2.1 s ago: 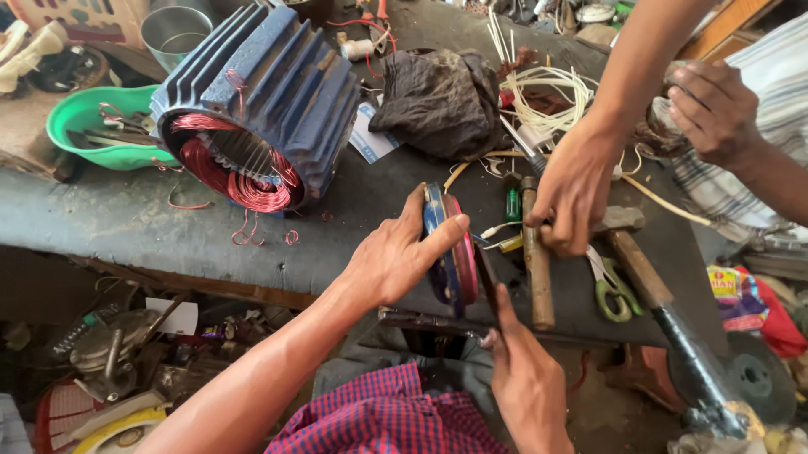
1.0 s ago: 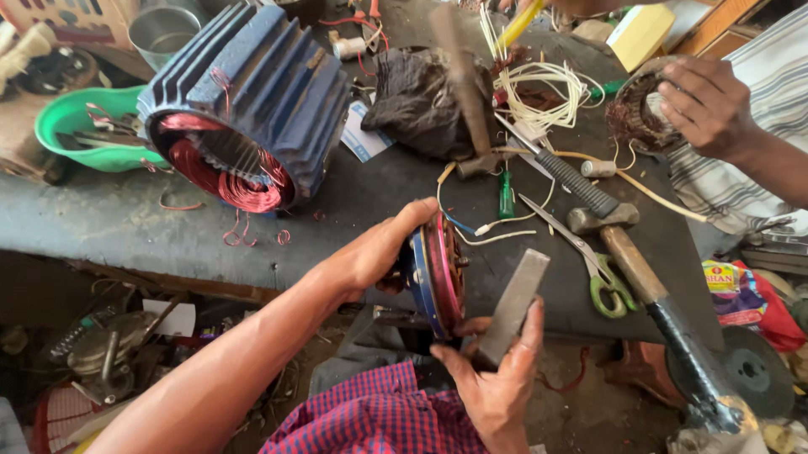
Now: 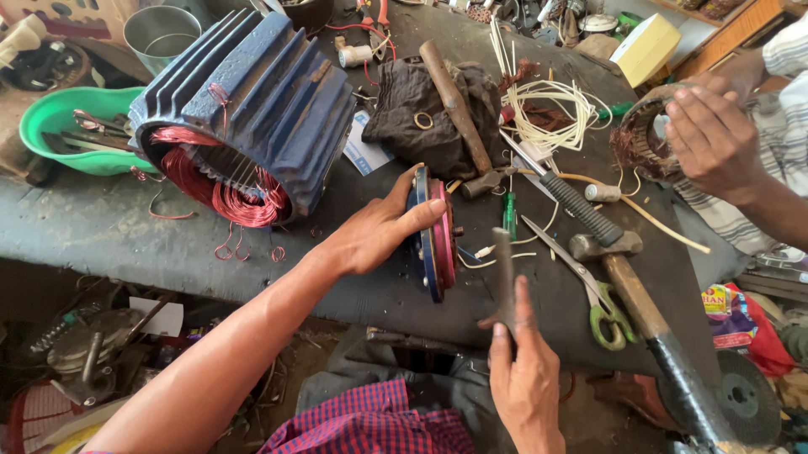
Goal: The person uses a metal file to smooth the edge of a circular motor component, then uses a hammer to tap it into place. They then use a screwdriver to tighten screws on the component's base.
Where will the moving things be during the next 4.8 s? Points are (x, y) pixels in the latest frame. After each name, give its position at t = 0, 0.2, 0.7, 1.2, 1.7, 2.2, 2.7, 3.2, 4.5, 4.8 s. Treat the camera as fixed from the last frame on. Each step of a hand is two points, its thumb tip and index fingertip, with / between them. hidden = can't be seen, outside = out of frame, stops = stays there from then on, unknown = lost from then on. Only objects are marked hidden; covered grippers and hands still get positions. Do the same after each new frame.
round blue fan motor with pink rim: (434, 235) (434, 231) (434, 227) (435, 227) (436, 231) (439, 248) (441, 250) (438, 252) (438, 246) (439, 242)
flat metal file: (505, 280) (487, 269) (471, 256) (519, 266) (494, 262) (479, 283) (521, 302) (507, 288) stops
left hand: (439, 205)/(413, 164) (436, 198)/(412, 165) (433, 186)/(417, 170) (438, 187)/(406, 163) (438, 192)/(406, 163) (454, 241)/(407, 166) (453, 247)/(404, 170) (456, 247)/(403, 166) (445, 216)/(413, 171) (446, 202)/(416, 167)
right hand: (502, 329)/(526, 276) (493, 324)/(506, 276) (487, 318)/(492, 267) (507, 301)/(533, 261) (497, 317)/(514, 265) (493, 339)/(502, 290) (508, 333)/(536, 292) (501, 337)/(521, 287) (505, 346)/(530, 289) (504, 334)/(526, 284)

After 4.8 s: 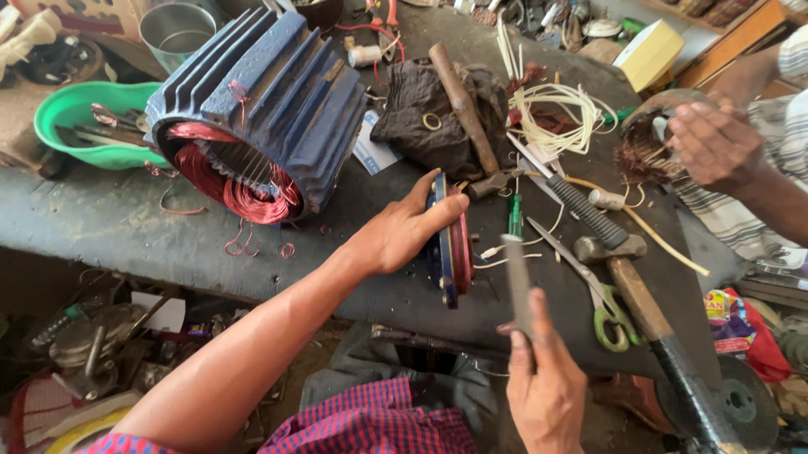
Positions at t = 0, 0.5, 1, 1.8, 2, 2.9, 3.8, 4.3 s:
round blue fan motor with pink rim: (451, 242) (452, 239) (450, 240) (454, 249) (457, 260) (465, 271) (475, 277) (477, 275)
flat metal file: (519, 285) (518, 280) (488, 273) (536, 293) (532, 295) (535, 311) (560, 319) (510, 305)
left hand: (460, 202)/(427, 169) (458, 197)/(427, 170) (457, 192)/(425, 172) (467, 219)/(422, 174) (472, 245)/(423, 179) (484, 273)/(427, 189) (499, 291)/(442, 191) (498, 294)/(442, 189)
right hand: (514, 332)/(536, 283) (516, 329)/(537, 282) (501, 328)/(507, 282) (519, 330)/(540, 290) (525, 340)/(546, 298) (526, 355)/(549, 316) (547, 361)/(573, 324) (524, 359)/(531, 319)

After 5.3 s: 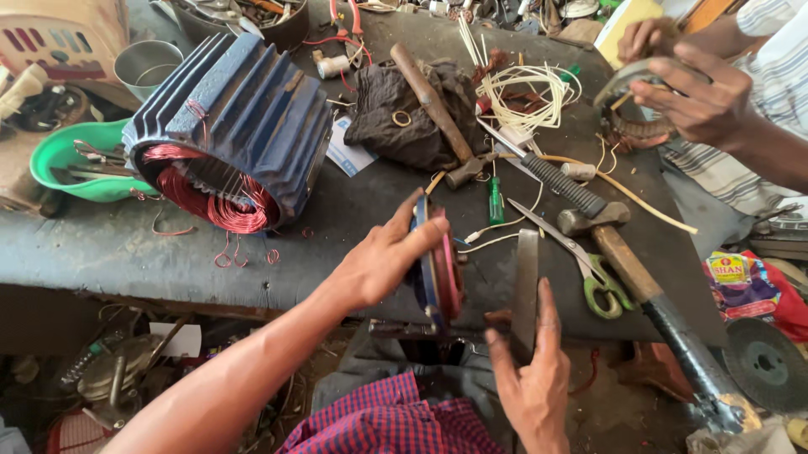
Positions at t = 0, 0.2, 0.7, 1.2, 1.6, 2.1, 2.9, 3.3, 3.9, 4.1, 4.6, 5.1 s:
round blue fan motor with pink rim: (437, 265) (435, 268) (417, 235) (429, 232) (447, 248) (443, 257) (447, 258) (442, 270) (435, 274) (436, 276) (441, 275) (444, 278)
flat metal file: (525, 293) (530, 298) (485, 247) (523, 286) (505, 299) (489, 293) (522, 299) (501, 313) (479, 308) (528, 332) (494, 309) (483, 312)
left hand: (445, 220)/(419, 186) (423, 211)/(438, 236) (424, 228)/(384, 164) (430, 199)/(407, 160) (463, 236)/(426, 168) (458, 255)/(415, 176) (462, 261)/(415, 178) (461, 293)/(401, 193) (456, 300)/(390, 201) (457, 306)/(391, 201) (463, 308)/(395, 201) (465, 317)/(399, 209)
right hand: (491, 329)/(550, 276) (459, 349)/(552, 287) (420, 294)/(507, 234) (500, 332)/(545, 282) (507, 350)/(524, 300) (500, 351)/(513, 303) (516, 339)/(537, 302) (512, 363)/(523, 319) (502, 363)/(504, 315) (516, 355)/(545, 320) (509, 357)/(515, 313) (502, 367)/(504, 316)

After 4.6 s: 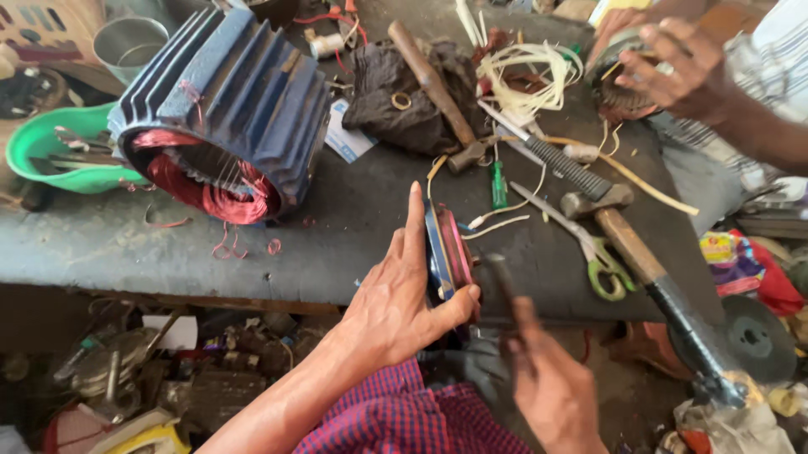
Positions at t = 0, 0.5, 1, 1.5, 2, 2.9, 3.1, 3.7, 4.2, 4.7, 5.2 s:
round blue fan motor with pink rim: (451, 260) (453, 261) (449, 263) (456, 268) (460, 267) (461, 269) (460, 254) (433, 207) (428, 198) (428, 215) (404, 221)
flat metal file: (502, 293) (490, 296) (540, 313) (536, 298) (497, 296) (574, 226) (551, 172) (573, 222) stops
dark crumpled cloth: (410, 97) (410, 97) (410, 97) (410, 97) (410, 97) (410, 97) (410, 97) (405, 78) (489, 67) (501, 58) (501, 58)
small wooden-handled hammer: (434, 92) (434, 92) (434, 92) (434, 92) (434, 92) (434, 92) (434, 92) (422, 44) (548, 29) (536, 78) (536, 78)
left hand: (474, 294)/(400, 183) (476, 302)/(403, 192) (478, 305)/(399, 193) (486, 318)/(415, 200) (485, 314)/(411, 197) (469, 303)/(427, 181) (457, 251)/(456, 158) (404, 186)/(439, 181) (425, 171)/(455, 182) (424, 185)/(450, 181) (398, 182)/(434, 154)
right hand: (517, 341)/(524, 297) (509, 350)/(511, 300) (535, 353)/(559, 315) (540, 356)/(555, 311) (523, 365)/(527, 314) (576, 281)/(596, 228) (562, 215)/(565, 175) (419, 126)/(419, 65) (516, 66)/(529, 40) (451, 83)/(448, 34) (442, 84)/(447, 71)

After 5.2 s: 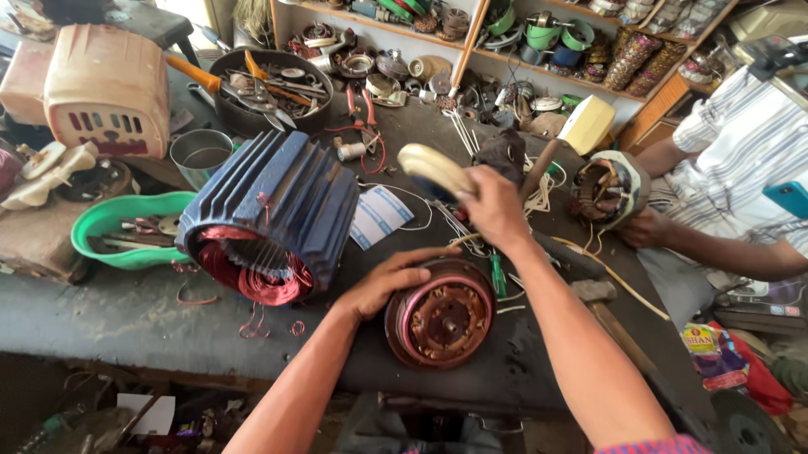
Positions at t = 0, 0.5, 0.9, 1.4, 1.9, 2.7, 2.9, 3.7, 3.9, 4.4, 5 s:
round blue fan motor with pink rim: (439, 313) (438, 328) (464, 341) (464, 341) (452, 342) (458, 329) (464, 333) (470, 337) (471, 338) (465, 332) (517, 373)
cream motor cover with blue centre: (437, 174) (601, 349) (503, 428) (465, 394) (450, 342) (455, 333) (458, 335) (462, 334) (463, 336) (458, 330) (506, 380)
heavy hammer with black-taped handle: (641, 366) (641, 366) (641, 366) (641, 366) (641, 366) (641, 366) (641, 366) (603, 431) (506, 435) (502, 428) (657, 383)
left hand: (428, 275)/(456, 251) (393, 302)/(394, 257) (443, 449)/(396, 347) (431, 363)/(377, 297) (424, 309)/(387, 262) (449, 329)/(398, 260) (446, 331)/(395, 260) (431, 319)/(394, 259) (415, 305)/(395, 259) (417, 305)/(390, 257) (484, 402)/(448, 287)
right hand: (459, 192)/(462, 182) (679, 340)/(656, 316) (567, 382)/(532, 367) (489, 364)/(506, 310) (470, 302)/(481, 270) (485, 305)/(486, 273) (553, 328)/(569, 300) outside/(594, 447) outside/(520, 432) outside/(516, 427) (654, 402)/(679, 382)

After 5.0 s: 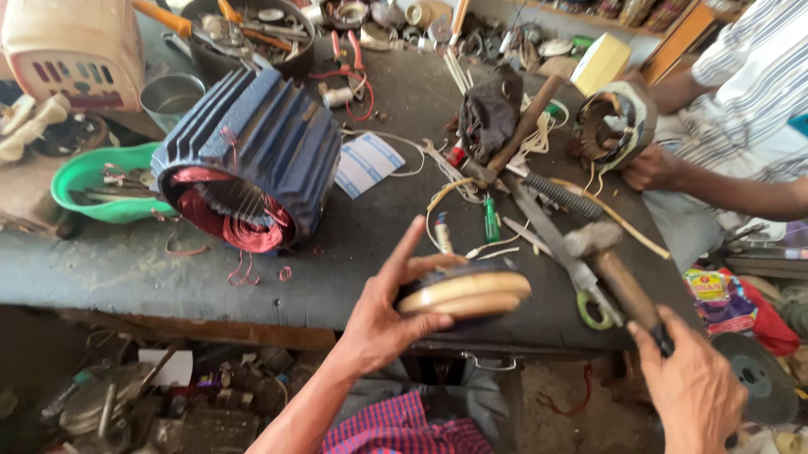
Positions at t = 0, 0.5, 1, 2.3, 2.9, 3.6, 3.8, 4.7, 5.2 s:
round blue fan motor with pink rim: (461, 280) (464, 321) (467, 314) (475, 306) (476, 305) (468, 284) (470, 282) (472, 284) (472, 274)
cream motor cover with blue centre: (463, 296) (465, 360) (466, 359) (467, 349) (467, 351) hidden hidden hidden hidden
left hand: (453, 326)/(417, 217) (439, 383)/(400, 248) (447, 378)/(409, 241) (473, 372)/(416, 235) (475, 376)/(417, 238) (446, 361)/(425, 243) (448, 358)/(426, 240) (450, 356)/(426, 239) (442, 283)/(430, 223)
right hand: (637, 331)/(664, 312) (547, 327)/(496, 285) (538, 308)/(501, 273) (533, 345)/(503, 279) (526, 340)/(507, 279) (501, 300)/(490, 263) (494, 316)/(491, 261) (477, 359)/(489, 264) (462, 348)/(490, 253)

